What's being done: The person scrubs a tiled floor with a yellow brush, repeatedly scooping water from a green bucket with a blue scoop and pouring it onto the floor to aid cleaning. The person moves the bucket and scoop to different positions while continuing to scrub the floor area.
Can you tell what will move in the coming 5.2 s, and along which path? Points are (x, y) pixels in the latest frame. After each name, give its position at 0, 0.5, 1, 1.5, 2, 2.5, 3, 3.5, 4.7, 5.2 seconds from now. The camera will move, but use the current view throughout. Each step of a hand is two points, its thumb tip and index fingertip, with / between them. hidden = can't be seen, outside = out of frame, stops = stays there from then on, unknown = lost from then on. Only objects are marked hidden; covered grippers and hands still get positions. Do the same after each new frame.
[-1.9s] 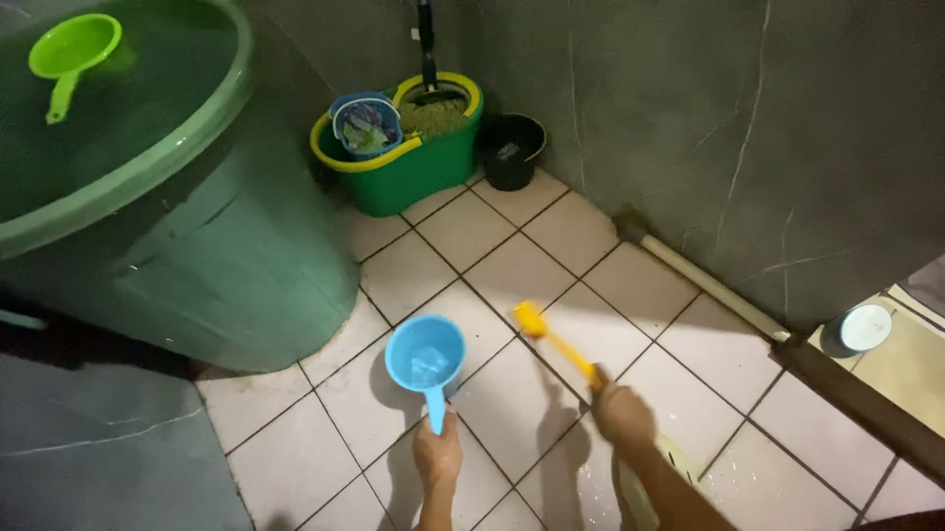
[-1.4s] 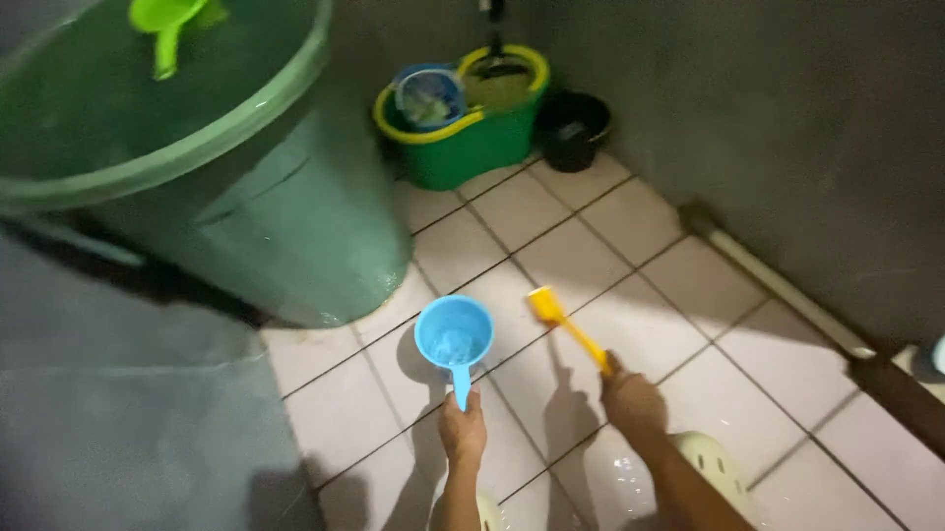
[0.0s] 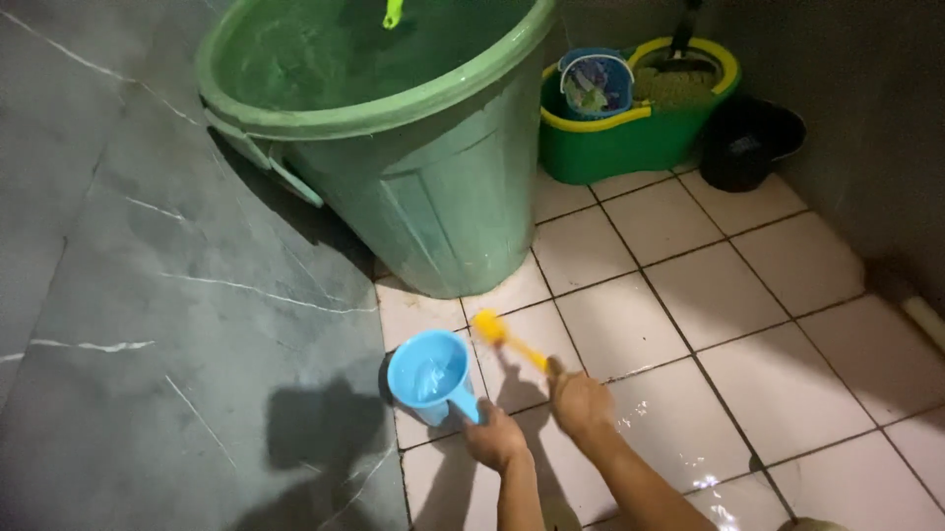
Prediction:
blue plastic water scoop: (433, 376) (437, 401) (442, 405) (510, 366) (585, 345) (632, 333) (696, 339) (738, 367) outside outside
yellow scrub brush: (514, 342) (441, 302) (512, 338) (595, 369) (711, 390) (760, 393) (831, 412) (829, 428) outside outside
left hand: (479, 401)/(461, 403) (481, 414)/(481, 429) (499, 424)/(509, 436) (541, 410)/(538, 425) (606, 403)/(591, 394) (644, 401)/(636, 387) (697, 412)/(693, 396) (745, 430)/(738, 430) outside outside
right hand: (550, 378)/(552, 369) (477, 323)/(480, 327) (564, 366)/(562, 345) (651, 407)/(653, 383) (750, 457)/(760, 441) (770, 458)/(782, 440) (830, 472)/(835, 459) (844, 495)/(852, 485) outside outside

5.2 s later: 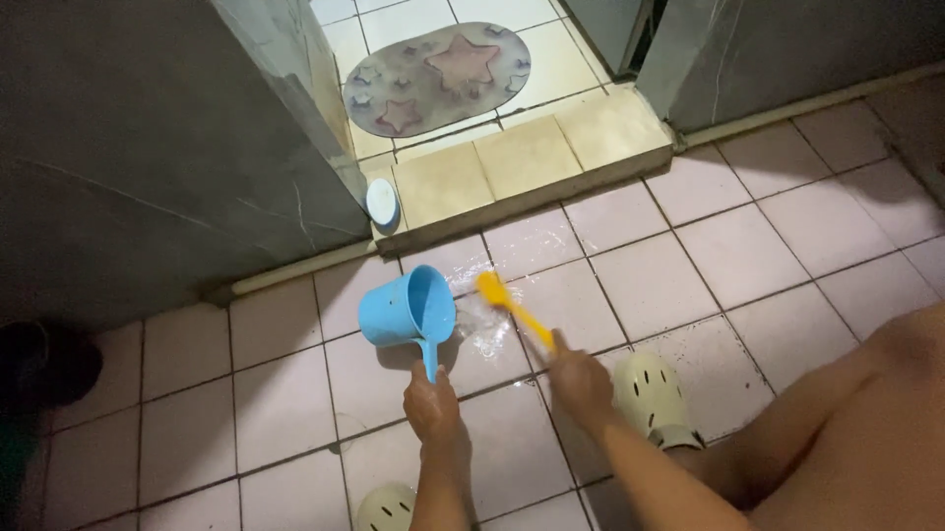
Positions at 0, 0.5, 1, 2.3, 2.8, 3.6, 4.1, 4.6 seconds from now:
blue plastic water scoop: (408, 311) (408, 300) (462, 266) (441, 256) (444, 202) (452, 171) stops
yellow scrub brush: (515, 308) (507, 321) (538, 304) (585, 277) (542, 287) (548, 264) (550, 282) (592, 256)
left hand: (439, 370)/(435, 378) (437, 367)/(435, 375) (479, 338)/(479, 342) (467, 306)/(473, 324) (470, 245)/(465, 252) (444, 275)/(451, 290) (505, 327)/(503, 324) (500, 344)/(499, 342)
right hand: (552, 355)/(551, 340) (549, 369)/(547, 341) (568, 346)/(575, 324) (596, 332)/(607, 311) (581, 332)/(586, 306) (585, 306)/(589, 284) (590, 312)/(590, 300) (618, 294)/(611, 317)

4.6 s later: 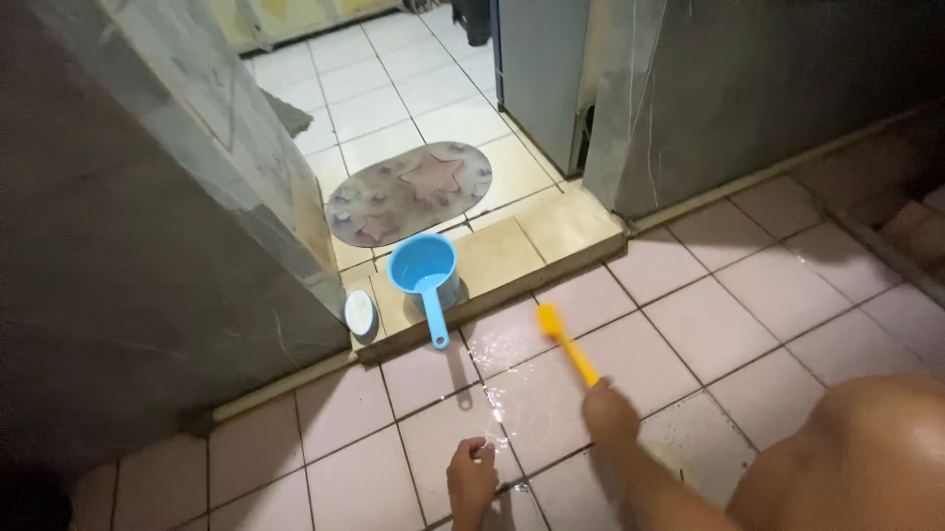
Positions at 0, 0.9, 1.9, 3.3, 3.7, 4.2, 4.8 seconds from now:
yellow scrub brush: (567, 344) (547, 357) (611, 354) (485, 392) (437, 397) (429, 419) (357, 444)
left hand: (486, 447)/(486, 444) (514, 415)/(517, 414) (498, 418)/(501, 417) (506, 413)/(512, 432) (445, 435)/(447, 441) (440, 472)/(424, 447) (382, 489)/(364, 470)
right hand: (597, 381)/(596, 404) (584, 409)/(592, 408) (620, 400)/(630, 416) (507, 442)/(527, 411) (486, 437)/(488, 394) (483, 376)/(450, 348) (404, 376)/(405, 364)

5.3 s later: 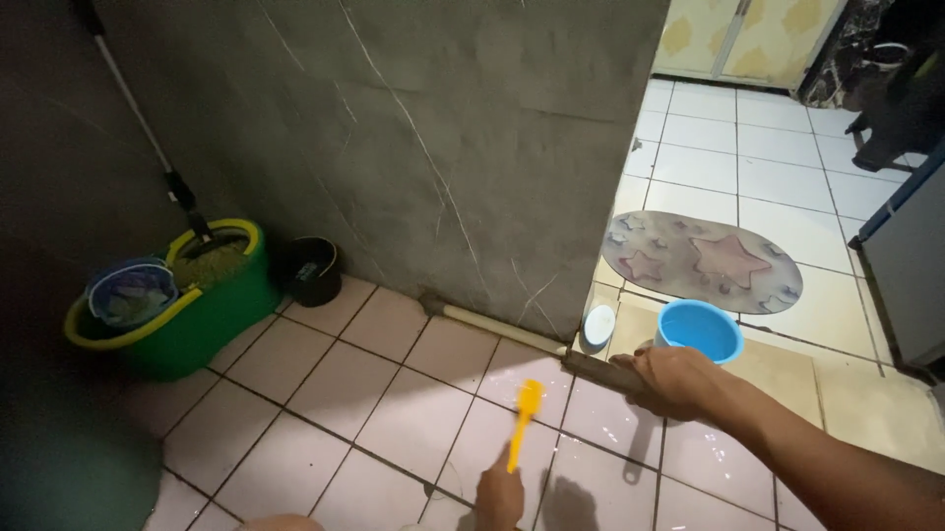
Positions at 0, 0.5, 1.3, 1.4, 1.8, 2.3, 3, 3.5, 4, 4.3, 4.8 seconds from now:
yellow scrub brush: (523, 420) (557, 439) (553, 429) (512, 409) (531, 414) (517, 411) (587, 442) (587, 427) (597, 422) (636, 471) (548, 445)
left hand: (517, 474)/(509, 446) (530, 479)/(527, 449) (527, 471)/(523, 443) (513, 459)/(504, 432) (519, 463)/(511, 435) (511, 459)/(504, 431) (554, 479)/(553, 451) (561, 470)/(559, 441) (574, 469)/(578, 436) (600, 493)/(596, 476) (519, 494)/(515, 461)
right hand: (629, 390)/(623, 378) (647, 388)/(627, 354) (653, 379)/(637, 344) (662, 381)/(640, 344) (659, 383)/(645, 347) (661, 379)/(647, 349) (687, 389)/(666, 346) (687, 393)/(673, 350) (702, 392)/(687, 353) (708, 386)/(691, 352) (752, 411)/(723, 367)

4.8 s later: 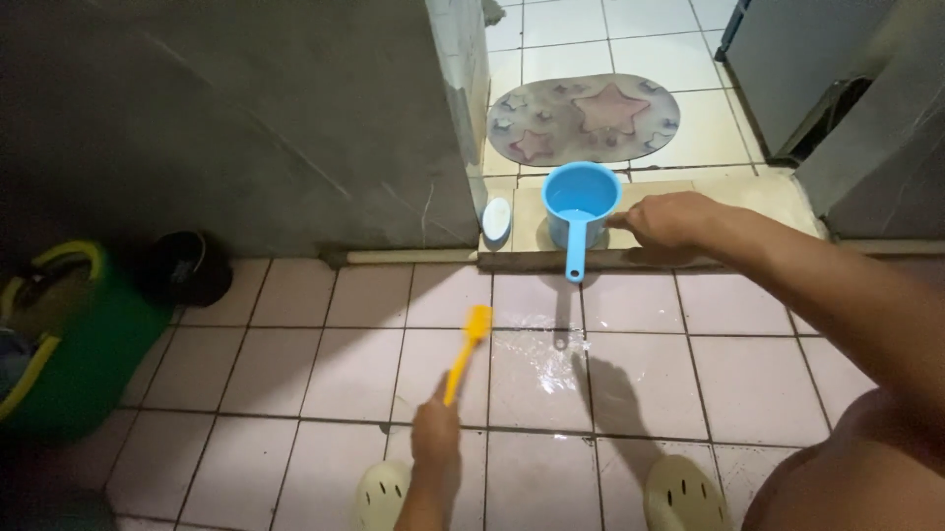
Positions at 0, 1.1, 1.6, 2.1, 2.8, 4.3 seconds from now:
yellow scrub brush: (467, 351) (468, 381) (460, 370) (457, 362) (404, 409) (392, 363)
left hand: (450, 404)/(441, 377) (434, 427)/(436, 398) (431, 419)/(427, 395) (437, 413)/(428, 387) (411, 461)/(392, 435) (393, 415)/(382, 388)
right hand: (627, 256)/(599, 223) (639, 271)/(620, 237) (616, 267)/(598, 232) (553, 248)/(535, 218) (443, 290)/(438, 256) (503, 308)/(471, 272)

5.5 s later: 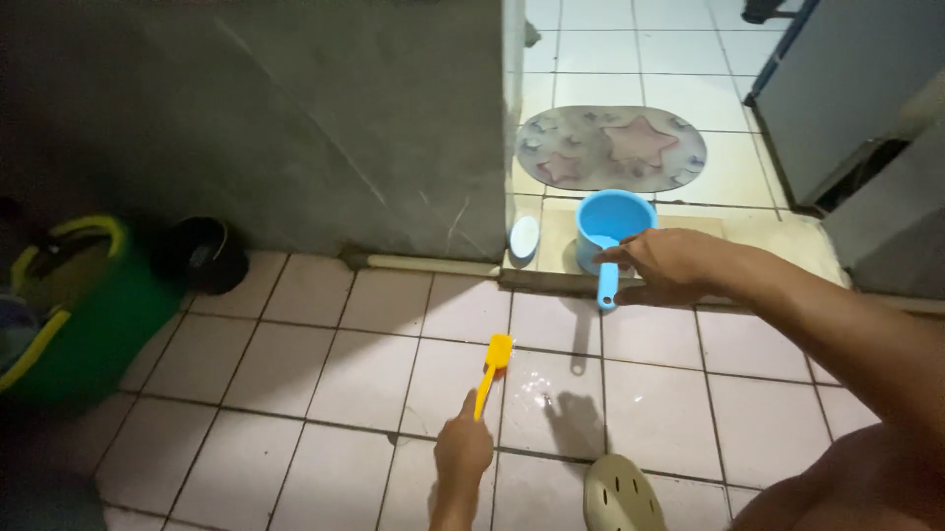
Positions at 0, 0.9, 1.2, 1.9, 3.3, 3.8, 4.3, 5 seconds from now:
yellow scrub brush: (490, 373) (565, 333) (571, 342) (663, 356) (588, 392) hidden hidden (640, 434)
left hand: (480, 422)/(468, 392) (541, 365)/(542, 344) (546, 375)/(549, 353) (633, 392)/(633, 366) (557, 448)/(555, 403) unknown
right hand: (616, 301)/(594, 259) (733, 308)/(732, 264) (805, 385)/(804, 333) (867, 417)/(866, 378) (870, 414)/(865, 346) outside (914, 465)/(914, 391) (882, 450)/(877, 380)

